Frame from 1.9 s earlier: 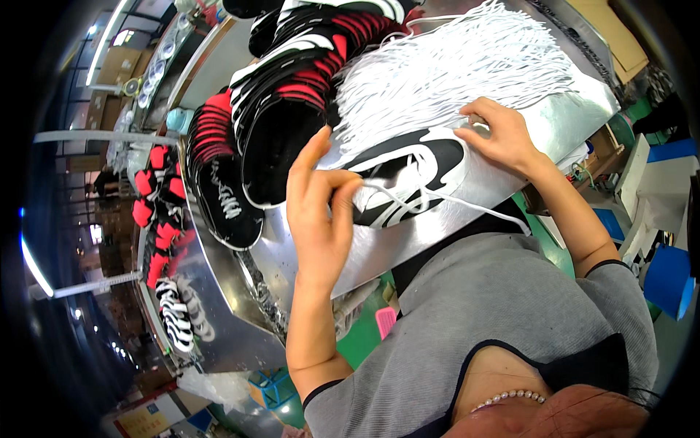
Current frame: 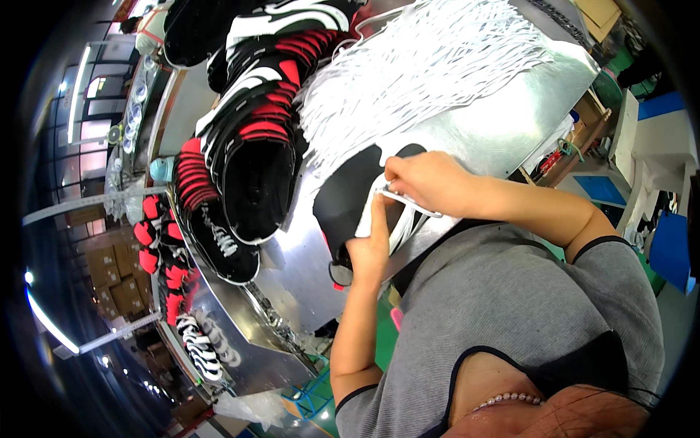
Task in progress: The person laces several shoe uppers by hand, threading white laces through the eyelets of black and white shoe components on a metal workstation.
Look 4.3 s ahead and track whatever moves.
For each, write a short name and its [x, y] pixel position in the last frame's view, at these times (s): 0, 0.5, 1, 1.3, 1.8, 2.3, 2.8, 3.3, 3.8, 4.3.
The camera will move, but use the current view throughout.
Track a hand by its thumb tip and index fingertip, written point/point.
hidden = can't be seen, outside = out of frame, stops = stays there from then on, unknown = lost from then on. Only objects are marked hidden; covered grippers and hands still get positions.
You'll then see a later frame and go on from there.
black and white shoe upper: [361, 203] [371, 197] [373, 215] [387, 210] [368, 205] [377, 206] [381, 204] [379, 203] [393, 214] [379, 219]
white shoelace: [402, 201] [403, 213] [408, 230] [411, 221] [394, 212] [394, 197] [396, 191] [402, 202] [409, 210] [417, 228]
small lacing awl: hidden hidden hidden hidden hidden [414, 214] [409, 211] [397, 213] [399, 142] [400, 192]
left hand: [380, 198]/[386, 204] [368, 185]/[380, 198] [359, 194]/[373, 200] [343, 202]/[354, 202] [375, 242]/[369, 238] [397, 225]/[381, 222] [404, 224]/[394, 214] [409, 231]/[402, 233] [414, 238]/[394, 227] [394, 216]/[369, 209]
right hand: [396, 189]/[396, 176] [379, 172]/[374, 159] [370, 189]/[371, 179] [375, 175]/[378, 166] [368, 143]/[363, 133] [423, 219]/[416, 204] [411, 219]/[409, 203] [406, 218]/[401, 211] [382, 177]/[369, 168] [397, 203]/[396, 194]

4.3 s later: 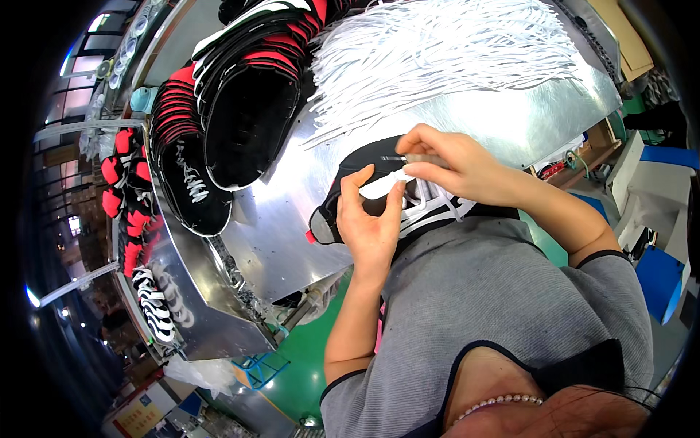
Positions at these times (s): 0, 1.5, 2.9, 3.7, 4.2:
black and white shoe upper: [383, 184] [406, 155] [401, 142] [384, 155] [399, 151]
white shoelace: [427, 203] [417, 162] [436, 159] [416, 152] [423, 139]
small lacing awl: [416, 159] [434, 120] [461, 182] [437, 134] [470, 164]
left hand: [399, 185]/[372, 172] [374, 182]/[362, 152] [415, 179]/[409, 167] [426, 179]/[405, 166] [430, 170]/[409, 166]
right hand: [411, 170]/[410, 160] [434, 129]/[432, 116] [463, 200]/[445, 220] [419, 138]/[416, 130] [460, 167]/[463, 156]

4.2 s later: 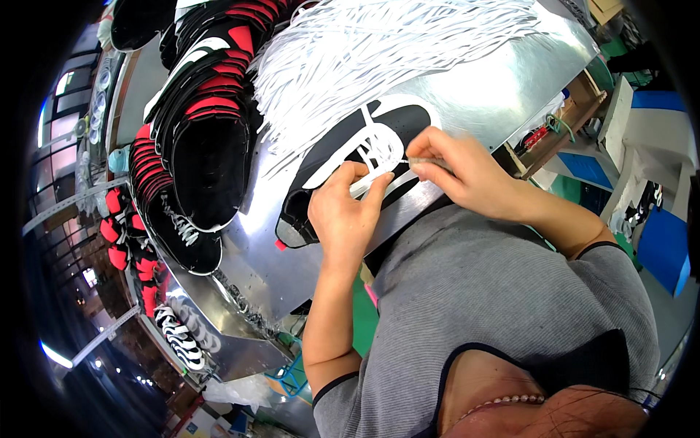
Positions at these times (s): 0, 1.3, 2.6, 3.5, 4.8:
black and white shoe upper: [352, 162] [335, 187] [350, 186] [357, 182] [347, 172]
white shoelace: [374, 145] [383, 200] [371, 184] [371, 184] [363, 165]
small lacing awl: [424, 162] [364, 175] [386, 158] hidden [428, 190]
left hand: [387, 175]/[365, 176] [373, 207]/[370, 204] [360, 183]/[331, 174] [360, 184]/[334, 166] [328, 191]/[307, 167]
right hand: [413, 169]/[417, 155] [372, 187]/[361, 174] [381, 167]/[386, 160] [407, 151]/[398, 143] [403, 198]/[392, 195]

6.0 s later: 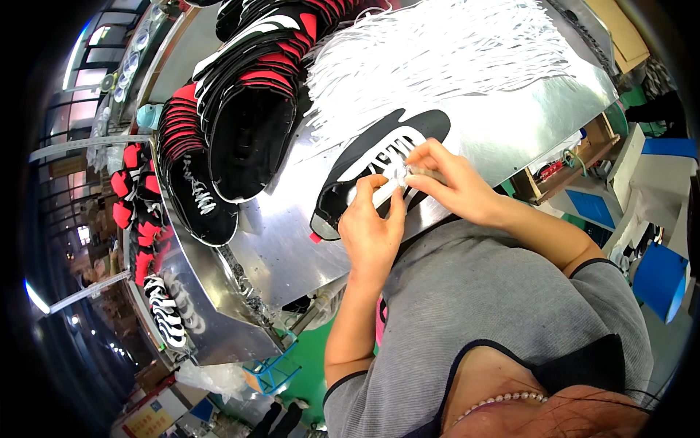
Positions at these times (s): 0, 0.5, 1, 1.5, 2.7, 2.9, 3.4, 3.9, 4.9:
black and white shoe upper: [381, 166] [383, 164] [384, 182] [389, 235] [200, 207] stops
white shoelace: [396, 155] [409, 155] [409, 155] [409, 155] [200, 207] [198, 213] stops
small lacing awl: [420, 172] [419, 183] hidden hidden hidden [295, 141] [303, 87] [356, 58] [378, 118]
black and white shoe upper: [250, 145] [250, 145] [250, 145] [250, 145] [250, 145] [247, 140] hidden hidden [337, 176]
black and white shoe upper: hidden hidden hidden hidden hidden hidden [328, 186] [331, 172] [227, 40]
white shoelace: hidden hidden hidden hidden [313, 154] [291, 151] [294, 101] [348, 74] [380, 140]
left hand: [398, 189]/[382, 182] [400, 191]/[389, 180] [410, 191]/[405, 170] [400, 223]/[385, 206] [219, 179]/[215, 175] [242, 185]/[237, 189] [411, 233]/[414, 223] [326, 197]/[313, 186] [278, 101]/[260, 88]
right hand: [410, 178]/[414, 170] [420, 185]/[428, 182] [445, 154]/[452, 153] [440, 107]/[432, 107] [319, 153]/[317, 147] [298, 145]/[293, 141] [298, 106]/[297, 102] [343, 75]/[350, 73] unknown

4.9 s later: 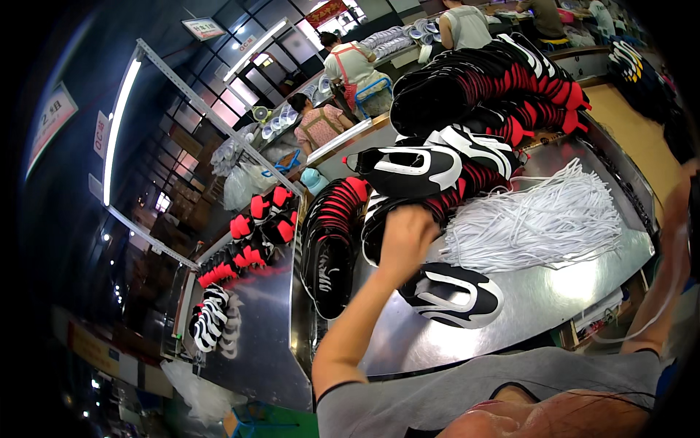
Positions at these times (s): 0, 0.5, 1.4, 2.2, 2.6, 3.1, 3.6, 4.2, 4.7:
small lacing awl: [486, 267] [485, 291] [491, 301] [488, 296] [506, 273] [509, 291] [543, 348] [488, 276] [497, 309]
black and white shoe upper: [451, 295] [444, 323] [450, 305] [448, 311] [446, 307] [447, 289] [411, 267] [451, 306] [455, 304]
white shoelace: [482, 282] [483, 309] [475, 317] [486, 319] [479, 326] [488, 319] [474, 307] [484, 303] [473, 286]
left hand: [434, 231]/[428, 218] [448, 291]/[453, 313] [464, 300]/[473, 299] [466, 307]/[470, 300] [456, 302]/[462, 299] [455, 314]/[453, 305] [409, 298]/[402, 290] [469, 311]/[461, 303] [473, 301]/[460, 310]

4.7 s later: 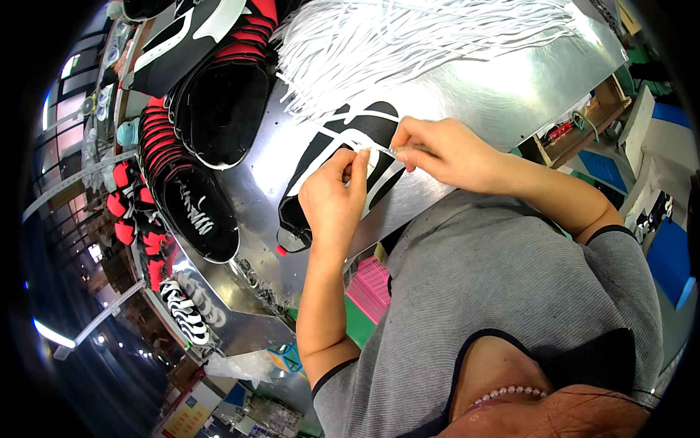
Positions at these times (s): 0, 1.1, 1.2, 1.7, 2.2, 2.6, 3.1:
small lacing awl: [409, 150] [408, 105] [408, 107] [409, 114] [423, 107] [436, 82] [387, 120]
black and white shoe upper: [341, 170] [337, 182] [338, 189] [342, 182] [348, 176] [352, 144] [333, 160]
white shoelace: [355, 129] [413, 190] [412, 199] [406, 194] [370, 188] [319, 177] [364, 142]
left hand: [365, 151]/[356, 170] [370, 203]/[363, 182] [352, 196]/[370, 191] [351, 180]/[352, 172] [273, 211]/[273, 211] [257, 222]/[255, 220] [355, 141]/[349, 136]
right hand: [400, 156]/[402, 151] [393, 133]/[392, 103] [385, 141]/[387, 107] [385, 137]/[393, 116] [403, 141]/[404, 111] [423, 109]/[425, 76] [366, 141]/[363, 137]

